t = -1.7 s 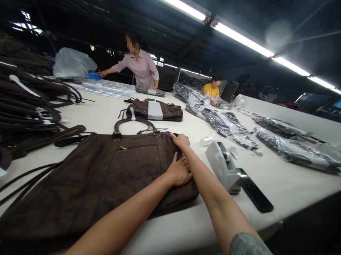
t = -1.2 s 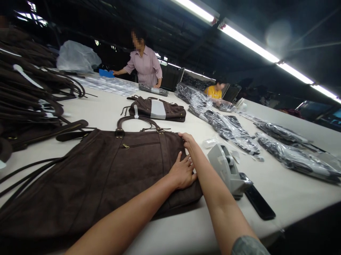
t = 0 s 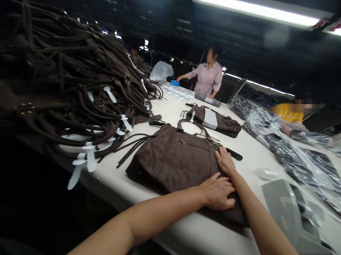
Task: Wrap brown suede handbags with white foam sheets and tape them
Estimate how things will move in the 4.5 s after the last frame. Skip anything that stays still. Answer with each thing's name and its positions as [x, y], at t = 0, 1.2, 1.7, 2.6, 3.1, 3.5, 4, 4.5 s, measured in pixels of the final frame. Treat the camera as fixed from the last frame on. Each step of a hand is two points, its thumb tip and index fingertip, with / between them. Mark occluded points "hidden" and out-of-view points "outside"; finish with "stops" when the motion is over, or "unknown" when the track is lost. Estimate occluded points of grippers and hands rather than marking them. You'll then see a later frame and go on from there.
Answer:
left hand: [237, 203]/[236, 192] [185, 190]/[182, 171] [175, 184]/[174, 173] [142, 158]/[139, 165] [134, 158]/[135, 167] [134, 160]/[135, 164] [129, 162]/[131, 166] [129, 165]/[129, 173]
right hand: [216, 152]/[219, 147] [222, 175]/[222, 167] [165, 139]/[158, 137] [166, 136]/[162, 135] [155, 135]/[156, 136] [168, 133]/[164, 133] [156, 131]/[156, 128] [154, 135]/[155, 132]

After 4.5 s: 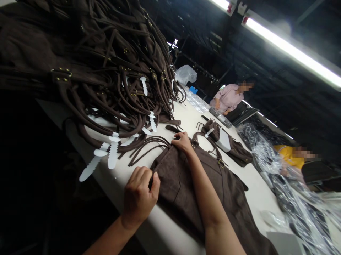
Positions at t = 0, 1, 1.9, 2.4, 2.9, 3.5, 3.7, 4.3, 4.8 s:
brown suede handbag: [204, 193] [202, 192] [203, 193] [201, 192] [201, 195] [192, 183] [193, 183] [195, 183] [200, 184]
left hand: [154, 174]/[153, 184] [155, 176]/[153, 184] [154, 175]/[152, 184] [154, 176]/[152, 184] [154, 180]/[154, 181] [164, 177]/[166, 167] [202, 166]/[209, 162] [190, 168]/[185, 154] [188, 170]/[179, 153]
right hand: [173, 142]/[174, 138] [178, 140]/[179, 139] [181, 142]/[180, 143] [180, 134]/[181, 134] [173, 144]/[172, 143] [169, 136]/[169, 132] [170, 138]/[169, 132] [209, 177]/[213, 165] [236, 218]/[239, 208]

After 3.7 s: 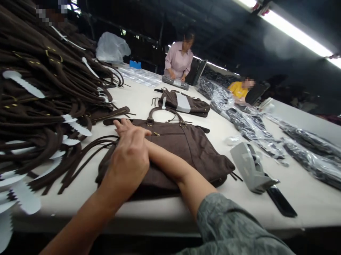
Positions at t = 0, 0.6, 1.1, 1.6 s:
left hand: [139, 142]/[148, 134] [149, 148]/[139, 138] [146, 151]/[132, 141] [127, 172]/[118, 153]
right hand: [115, 131]/[112, 126] [171, 143]/[171, 131] [202, 158]/[205, 149] [207, 166]/[208, 156]

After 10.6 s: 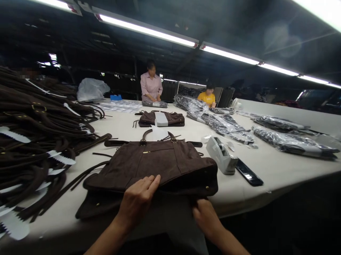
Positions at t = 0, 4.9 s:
white foam sheet: [176, 216] [153, 129]
right hand: [192, 203]/[189, 201] [152, 137]/[151, 137]

